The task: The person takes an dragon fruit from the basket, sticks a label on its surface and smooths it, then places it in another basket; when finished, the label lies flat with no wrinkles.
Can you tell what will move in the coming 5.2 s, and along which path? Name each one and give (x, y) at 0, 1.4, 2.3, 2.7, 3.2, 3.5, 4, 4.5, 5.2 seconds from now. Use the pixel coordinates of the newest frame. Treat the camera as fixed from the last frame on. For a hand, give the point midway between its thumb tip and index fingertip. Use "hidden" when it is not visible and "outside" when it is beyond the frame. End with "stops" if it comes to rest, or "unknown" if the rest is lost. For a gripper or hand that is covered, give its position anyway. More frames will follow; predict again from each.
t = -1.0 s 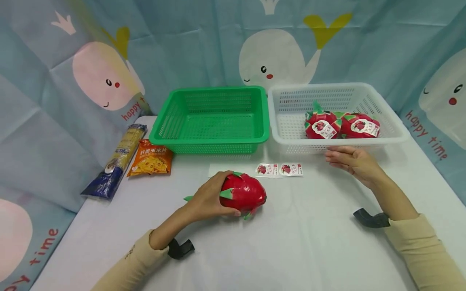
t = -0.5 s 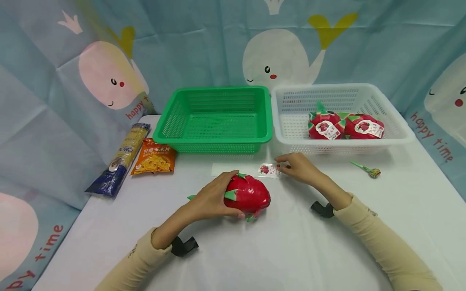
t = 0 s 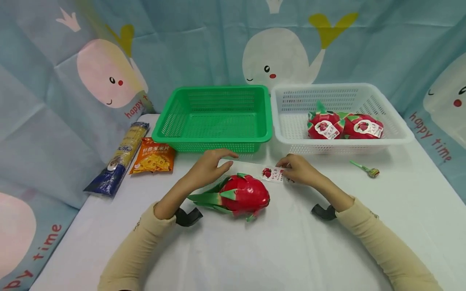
red and white fruit label sticker: (272, 174) (278, 171) (285, 161) (270, 170) (256, 175) (256, 193) stops
left hand: (231, 161) (236, 159) (227, 159) (250, 165) (243, 172) (242, 196) (240, 197) (242, 198) (242, 201)
right hand: (277, 171) (273, 167) (284, 153) (264, 163) (264, 170) (256, 181) (253, 182) (253, 190) (255, 195)

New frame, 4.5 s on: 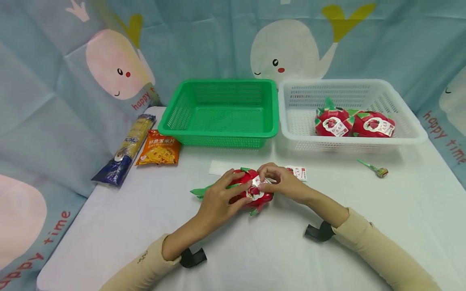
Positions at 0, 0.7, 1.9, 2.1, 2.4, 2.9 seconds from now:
red dragon fruit with green leaves: (246, 189) (246, 190) (244, 196) (245, 196) (256, 191) (303, 108)
red and white fruit label sticker: (256, 189) (258, 187) (248, 189) (254, 193) (267, 187) (309, 112)
left hand: (246, 193) (246, 196) (185, 134) stops
right hand: (258, 185) (259, 191) (223, 196) (224, 195) (237, 185) (302, 89)

